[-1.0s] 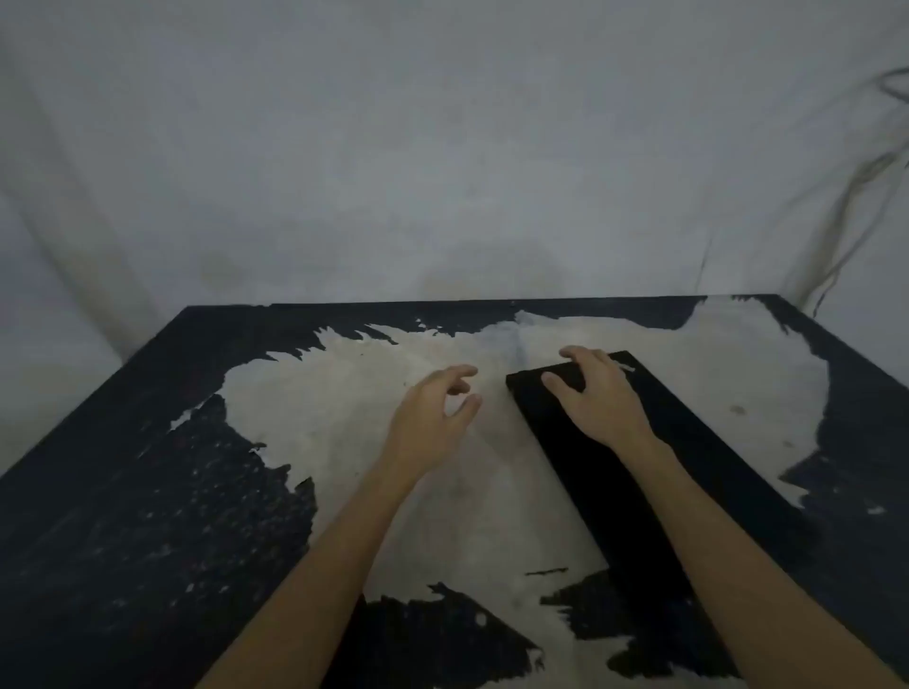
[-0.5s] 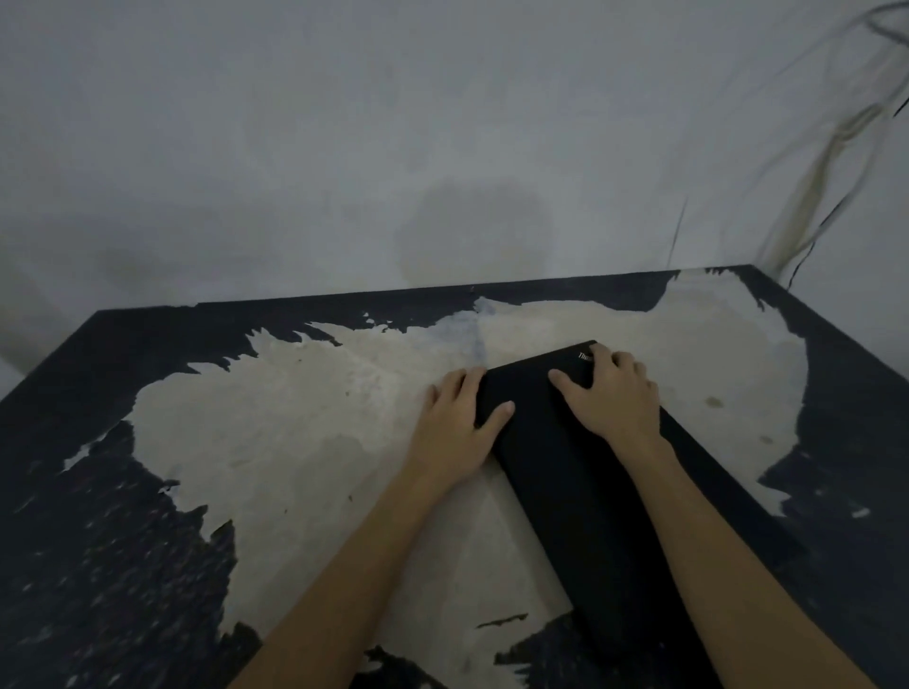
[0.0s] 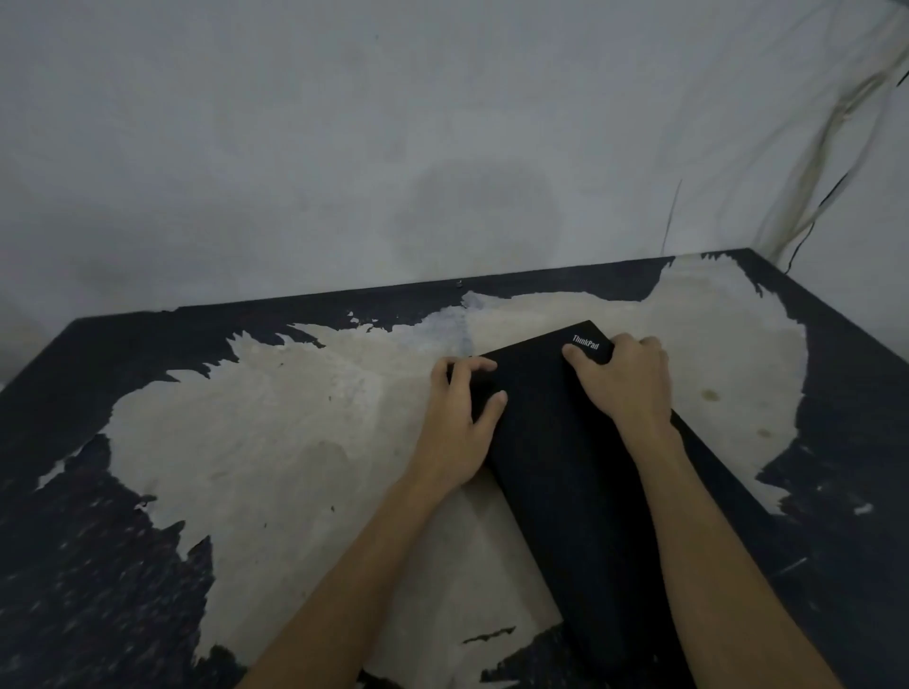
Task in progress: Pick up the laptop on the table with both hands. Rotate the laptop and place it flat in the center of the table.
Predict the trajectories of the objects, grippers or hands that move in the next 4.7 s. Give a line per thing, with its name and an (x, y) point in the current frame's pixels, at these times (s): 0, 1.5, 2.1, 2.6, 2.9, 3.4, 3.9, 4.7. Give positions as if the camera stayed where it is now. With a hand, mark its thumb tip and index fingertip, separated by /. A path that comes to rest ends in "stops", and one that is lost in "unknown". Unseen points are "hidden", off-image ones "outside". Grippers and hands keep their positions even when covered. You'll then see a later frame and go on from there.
black ThinkPad laptop: (596, 466) (371, 391) (321, 318) (287, 320) (284, 354) (331, 394) (378, 374) (389, 377)
left hand: (499, 394)/(492, 367) (291, 324)/(305, 300) (223, 342)/(227, 334) (169, 326)/(182, 316) (156, 333)/(181, 323) (208, 337)/(228, 331) (280, 331)/(283, 332) (301, 342)/(302, 368)
right hand: (569, 345)/(610, 358) (513, 243)/(483, 269) (513, 275)/(488, 268) (481, 273)/(473, 289) (432, 245)/(448, 237) (458, 304)/(464, 293) (472, 308)/(480, 306) (470, 326)/(488, 335)

